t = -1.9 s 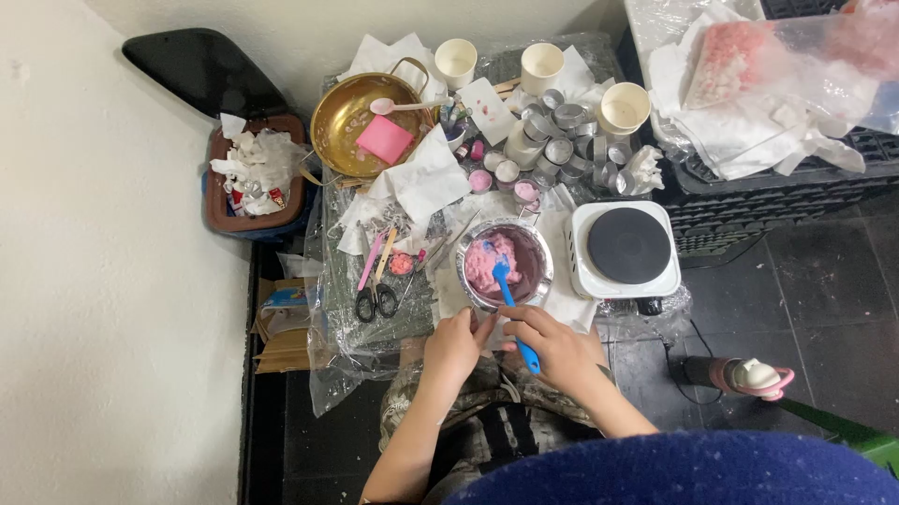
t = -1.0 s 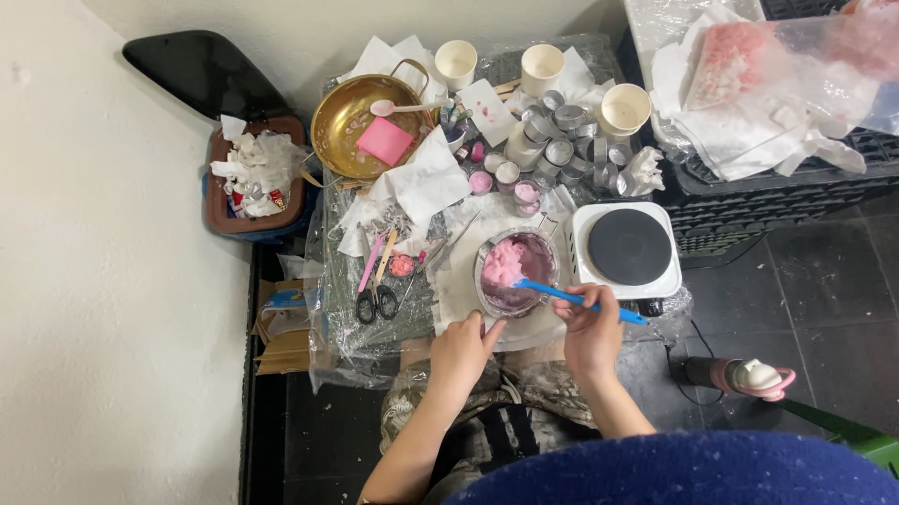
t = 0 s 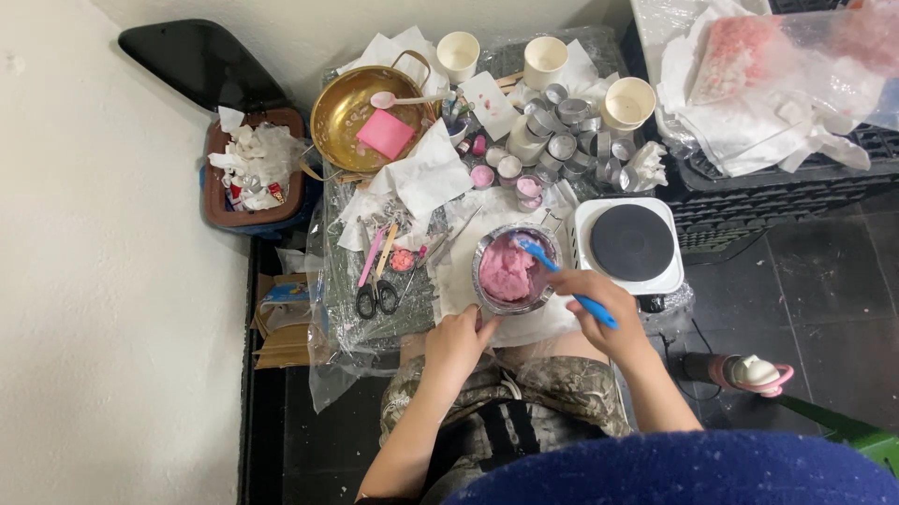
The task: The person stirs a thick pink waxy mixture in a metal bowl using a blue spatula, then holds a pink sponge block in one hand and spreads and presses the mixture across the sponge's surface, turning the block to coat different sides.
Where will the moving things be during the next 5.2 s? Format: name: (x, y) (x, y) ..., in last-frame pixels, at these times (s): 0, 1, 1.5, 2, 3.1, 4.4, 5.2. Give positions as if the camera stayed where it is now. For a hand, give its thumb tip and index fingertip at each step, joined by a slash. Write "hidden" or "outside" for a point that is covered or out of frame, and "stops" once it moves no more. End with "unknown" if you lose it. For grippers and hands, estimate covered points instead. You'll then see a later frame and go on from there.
blue spatula: (565, 282) (580, 281) (569, 293) (561, 318) (560, 286) (564, 296) (574, 294)
right hand: (563, 293)/(560, 290) (592, 271)/(581, 283) (562, 321)/(564, 300) (564, 307)/(553, 311) (566, 278)/(555, 292) (584, 289)/(564, 303) (568, 304)/(570, 297)

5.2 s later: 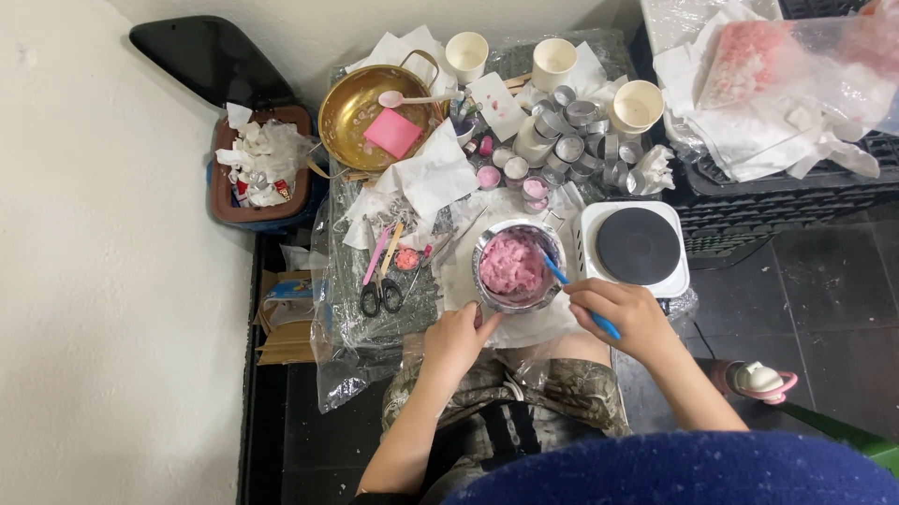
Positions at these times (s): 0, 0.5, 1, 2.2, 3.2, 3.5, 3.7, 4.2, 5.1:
blue spatula: (577, 295) (564, 302) (560, 284) (563, 280) (578, 292) (592, 281) (543, 298) (548, 297) (564, 293)
right hand: (571, 304)/(573, 297) (599, 285)/(579, 303) (568, 267)/(558, 286) (559, 294)/(567, 285) (586, 277)/(580, 285) (603, 265)/(595, 273) (527, 298)/(535, 289) (536, 307)/(544, 300) (562, 295)/(564, 295)

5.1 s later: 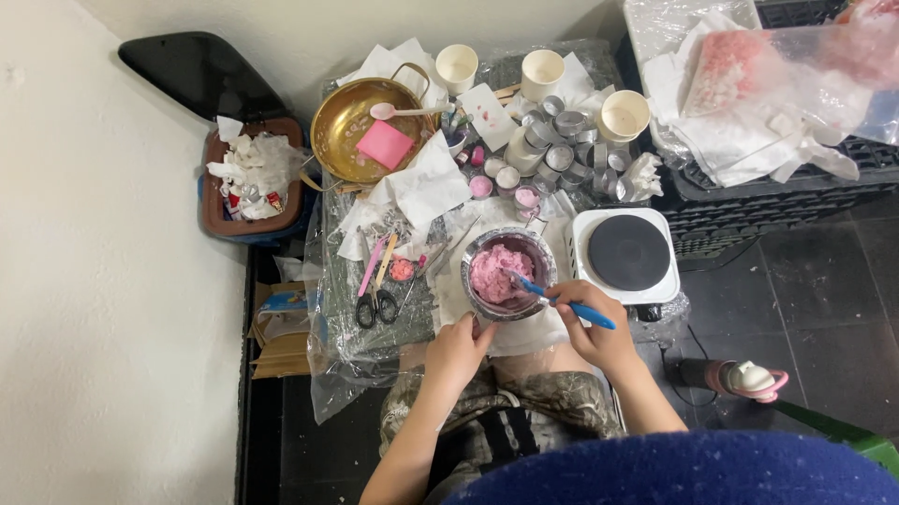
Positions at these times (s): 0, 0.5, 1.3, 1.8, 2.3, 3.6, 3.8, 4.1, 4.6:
blue spatula: (562, 300) (563, 298) (600, 292) (543, 305) (584, 300) (578, 298) (543, 322) (537, 327) (576, 294)
right hand: (559, 302)/(562, 302) (560, 298)/(561, 301) (618, 283)/(616, 283) (538, 320)/(542, 308) (589, 284)/(581, 290) (574, 293)/(568, 290) (536, 325)/(538, 325) (533, 324)/(524, 328) (587, 288)/(570, 295)

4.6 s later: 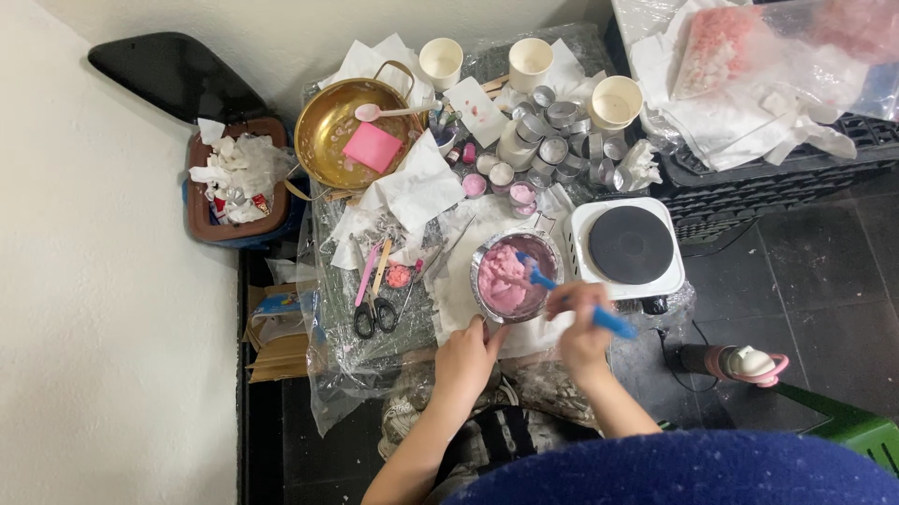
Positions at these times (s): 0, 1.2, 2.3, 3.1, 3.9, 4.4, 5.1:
blue spatula: (576, 299) (576, 290) (546, 301) (578, 315) (546, 338) (577, 287) (585, 233)
left hand: (508, 329)/(484, 335) (503, 328)/(481, 337) (490, 323)/(463, 330) (488, 327)/(461, 334) (507, 329)/(485, 335) (516, 339)/(499, 333) (502, 336)/(482, 339)
right hand: (586, 293)/(570, 300) (587, 282)/(568, 287) (544, 314)/(540, 316) (575, 319)/(573, 329) (543, 331)/(538, 344) (578, 265)/(574, 292) (581, 227)/(586, 225)

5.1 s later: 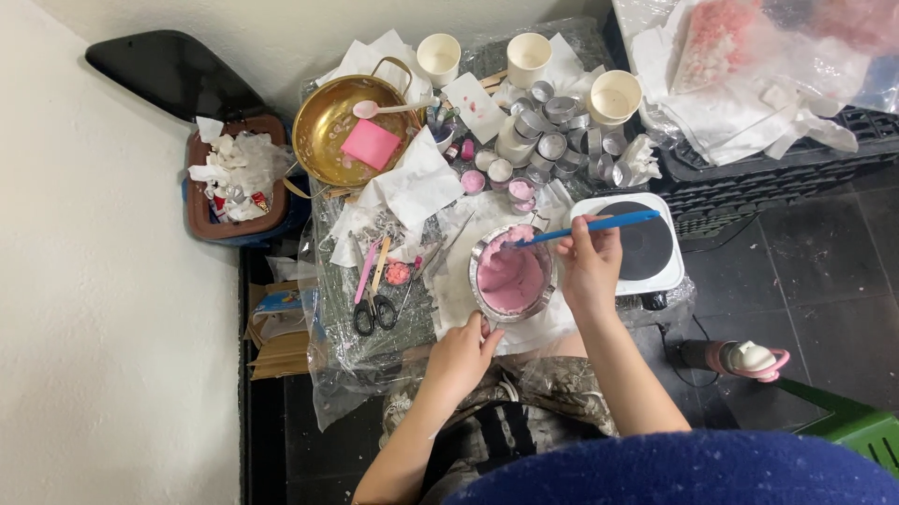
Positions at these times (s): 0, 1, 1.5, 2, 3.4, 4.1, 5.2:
blue spatula: (584, 229) (544, 261) (609, 287) (602, 283) (514, 306) (574, 291) (575, 309)
left hand: (501, 332)/(481, 335) (490, 329)/(469, 332) (486, 330)/(465, 335) (484, 330)/(463, 333) (493, 326)/(471, 326) stops
right hand: (581, 222)/(585, 220) (543, 267)/(539, 258) (592, 286)/(600, 278) (588, 283)/(595, 275) (522, 319)/(509, 307) (560, 294)/(565, 283) (562, 305)/(564, 300)

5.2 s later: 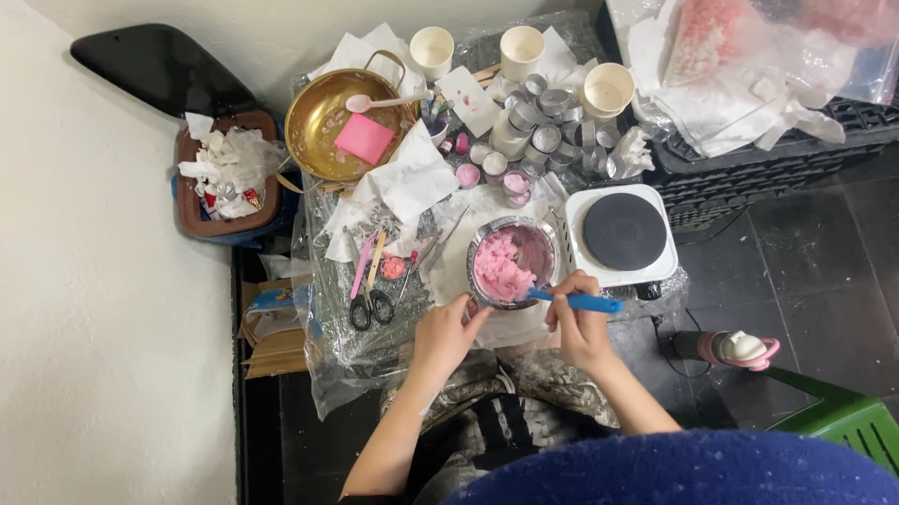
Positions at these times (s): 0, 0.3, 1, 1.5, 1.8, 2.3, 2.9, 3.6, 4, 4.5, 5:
blue spatula: (572, 300) (558, 301) (572, 250) (514, 213) (478, 203) stops
steel bowl of pink mixture: (511, 261) (510, 258) (500, 258) (474, 267) stops
pink sponge block: (364, 137) (364, 137) (364, 137) (364, 137) (364, 137) (364, 137) (360, 155) (350, 148) (357, 153) (350, 150) (349, 152)
left hand: (489, 311)/(470, 318) (499, 312)/(484, 317) (487, 313)/(475, 322) (464, 308)/(461, 321) (341, 194)/(334, 196) (367, 168)/(340, 144) (363, 161)/(347, 156) (335, 169)/(334, 146) (339, 170)/(338, 152) (340, 173)/(338, 155) (346, 179)/(336, 157)
right hand: (559, 296)/(561, 291) (548, 297)/(551, 289) (568, 240)/(573, 232) (508, 205)/(542, 171) (446, 172)/(446, 133) (387, 165)/(374, 145) (386, 166)/(367, 127) (374, 181)/(379, 131) (381, 152)/(385, 118) (364, 144)/(374, 122) (365, 127)/(371, 120)

